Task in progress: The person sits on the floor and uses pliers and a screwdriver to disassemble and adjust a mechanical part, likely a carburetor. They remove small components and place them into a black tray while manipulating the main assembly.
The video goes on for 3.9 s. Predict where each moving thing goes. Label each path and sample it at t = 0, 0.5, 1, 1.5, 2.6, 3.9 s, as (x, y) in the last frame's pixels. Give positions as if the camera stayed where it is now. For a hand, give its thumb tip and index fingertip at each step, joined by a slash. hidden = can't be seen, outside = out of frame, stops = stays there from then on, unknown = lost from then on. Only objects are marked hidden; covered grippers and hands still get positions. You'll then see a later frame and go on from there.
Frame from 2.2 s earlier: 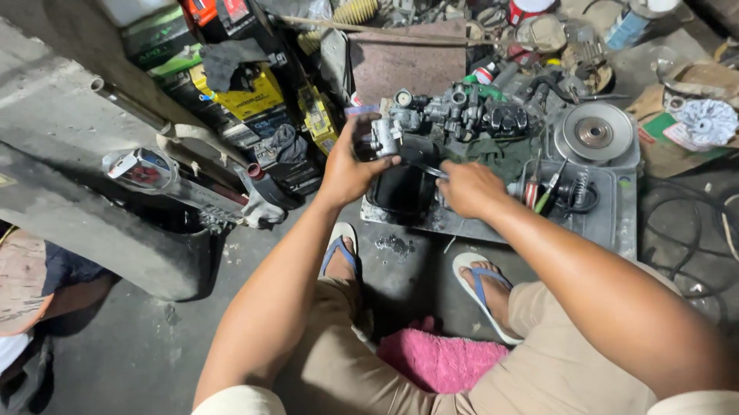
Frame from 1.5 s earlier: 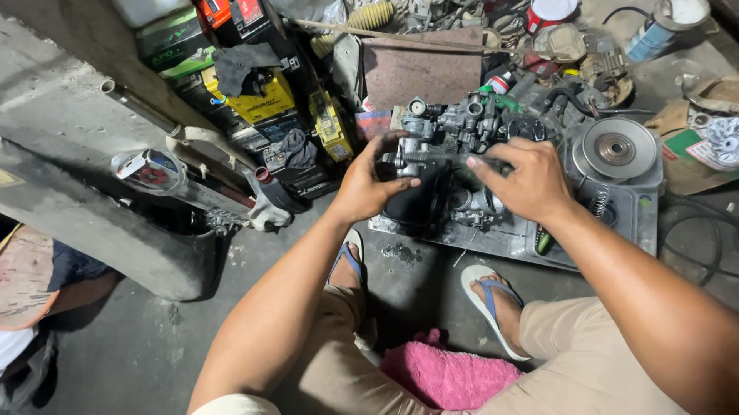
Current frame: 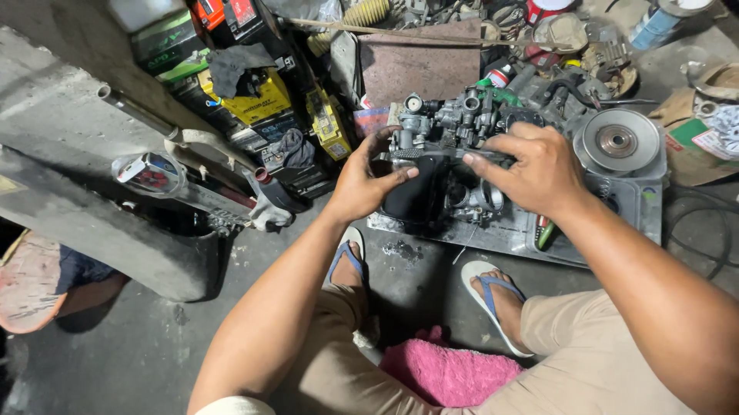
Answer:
dark toothbrush: (455, 153) (458, 153) (454, 153) (461, 150) (470, 138) (459, 142)
right hand: (474, 158)/(488, 156) (477, 159)/(492, 156) (475, 158)/(486, 165) (479, 150)/(494, 160) (485, 143)/(504, 144) (483, 145)/(493, 144)

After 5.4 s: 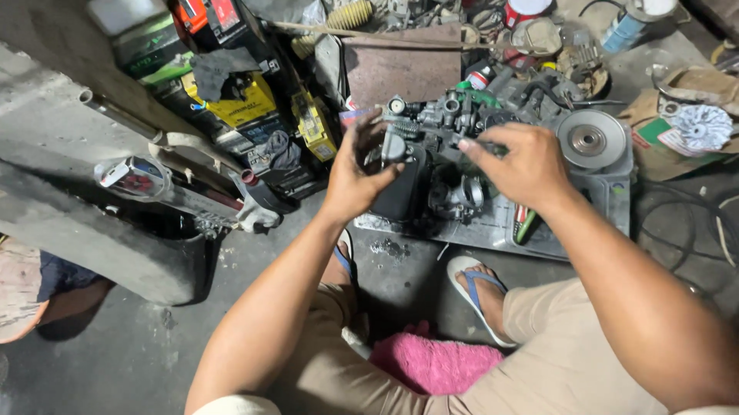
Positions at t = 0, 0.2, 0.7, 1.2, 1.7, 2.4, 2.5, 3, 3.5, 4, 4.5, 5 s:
silver carburetor float bowl: (393, 145) (394, 144) (386, 141) (381, 139) (384, 140) (387, 150) (390, 148) (392, 150) (390, 150) (377, 146) (376, 154) (370, 150)
dark toothbrush: (448, 138) (453, 137) (460, 139) (458, 145) (458, 144) (454, 140) (452, 135) (451, 139) (452, 141) (439, 151) stops
left hand: (404, 166)/(378, 110) (406, 168)/(387, 117) (399, 159)/(379, 114) (382, 142)/(374, 117) (386, 140)/(373, 115) (387, 152)/(383, 114) (388, 154)/(385, 116) (381, 143)/(391, 131) (374, 134)/(389, 132) (359, 129)/(372, 126) (362, 129)/(373, 135) (352, 123)/(368, 136)
right hand: (470, 147)/(478, 150) (472, 150)/(484, 148) (482, 152)/(494, 148) (474, 156)/(491, 153) (474, 154)/(495, 147) (478, 153)/(481, 157) (472, 151)/(480, 152) (470, 147)/(481, 147) (470, 149)/(482, 152) (457, 156)/(458, 168) (459, 159)/(466, 160) (462, 155)/(467, 165)

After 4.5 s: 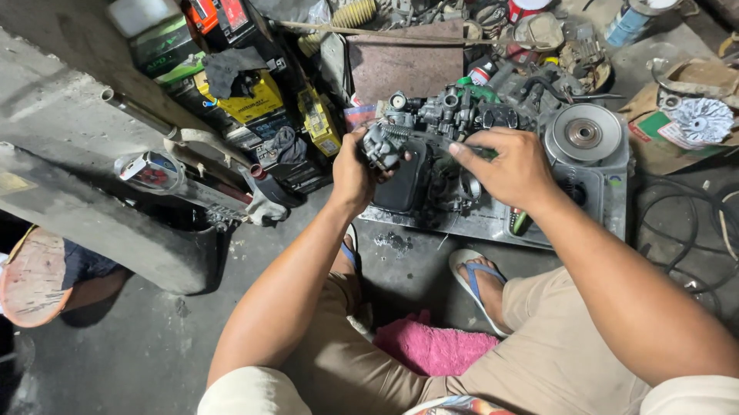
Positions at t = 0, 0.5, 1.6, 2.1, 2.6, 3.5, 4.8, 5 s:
left hand: (366, 125)/(376, 130) (356, 119)/(371, 131) (346, 118)/(373, 126) (344, 115)/(378, 115) (342, 115)/(385, 122) (350, 120)/(383, 123) (347, 117)/(381, 115) (349, 120)/(380, 115)
right hand: (458, 152)/(465, 154) (461, 149)/(466, 158) (445, 158)/(458, 160) (453, 150)/(463, 147) (460, 146)/(475, 142) (452, 142)/(466, 144) (456, 149)/(468, 149) (464, 140)/(476, 138)

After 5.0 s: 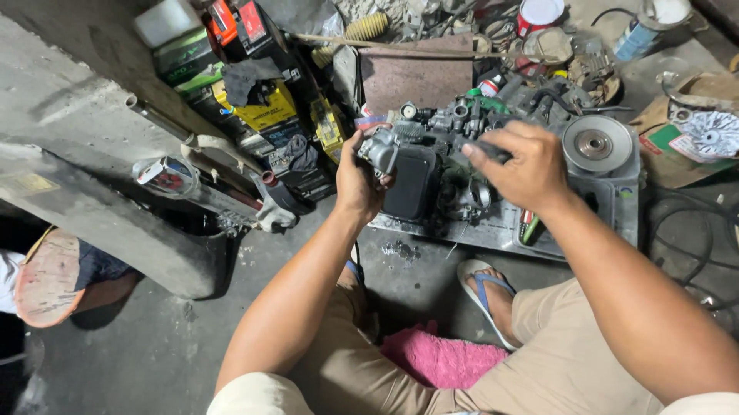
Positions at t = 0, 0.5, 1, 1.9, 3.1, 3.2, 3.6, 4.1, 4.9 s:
silver carburetor float bowl: (378, 151) (378, 149) (385, 151) (379, 143) (378, 142) (376, 139) (371, 138) (376, 140) (374, 134)
dark toothbrush: (455, 143) (455, 143) (452, 140) (456, 144) (446, 145) (448, 146) (442, 155) stops
left hand: (357, 128)/(387, 124) (355, 127)/(376, 117) (359, 131)/(379, 123) (357, 131)/(375, 117) (344, 125)/(374, 117) (351, 113)/(380, 112) (338, 126)/(363, 115) (345, 127)/(368, 117) (351, 122)/(366, 129)
right hand: (470, 150)/(482, 148) (471, 151)/(482, 153) (466, 154)/(477, 151) (474, 158)/(486, 156) (464, 156)/(473, 159) (464, 159)/(477, 156) (460, 164)/(471, 164) stops

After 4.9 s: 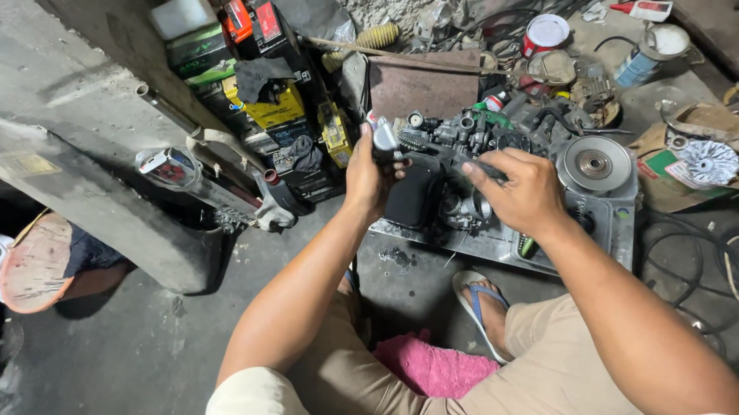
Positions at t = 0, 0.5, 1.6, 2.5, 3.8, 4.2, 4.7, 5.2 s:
silver carburetor float bowl: (386, 138) (391, 152) (396, 150) (393, 158) (376, 139) (407, 137) (408, 146) (396, 154)
dark toothbrush: (454, 158) (455, 157) (457, 159) (445, 164) (464, 152) (442, 201) (465, 174) (466, 150)
left hand: (364, 124)/(378, 133) (367, 123)/(387, 127) (380, 123)/(393, 143) (377, 133)/(393, 148) (350, 123)/(375, 135) (414, 151)/(396, 124) (392, 158)/(396, 120) (381, 125)/(394, 134)
right hand: (471, 170)/(479, 171) (470, 170)/(479, 172) (472, 167)/(484, 170) (459, 178)/(473, 171) (488, 170)/(494, 168) (464, 214)/(467, 208) (486, 192)/(479, 183) (479, 156)/(497, 153)

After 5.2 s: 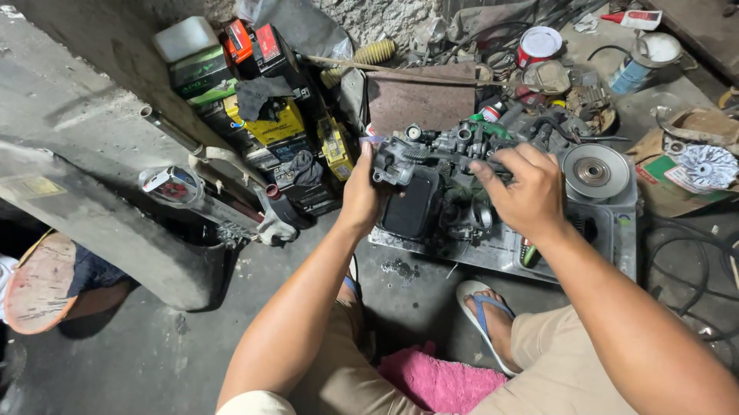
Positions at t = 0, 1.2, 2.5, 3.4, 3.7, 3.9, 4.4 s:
silver carburetor float bowl: (393, 166) (379, 169) (389, 181) stops
dark toothbrush: (461, 160) (448, 162) (460, 174) (451, 182) (452, 181) (452, 172) (447, 172)
left hand: (376, 139)/(390, 146) (371, 139)/(384, 155) (391, 150)/(400, 157) (380, 147)/(388, 167) (385, 147)/(393, 167) stops
right hand: (474, 166)/(492, 163) (468, 167)/(479, 166) (482, 182)/(498, 182) (475, 181)/(489, 178) (478, 184)/(498, 180) (476, 176)/(493, 168) (470, 176)/(485, 170)

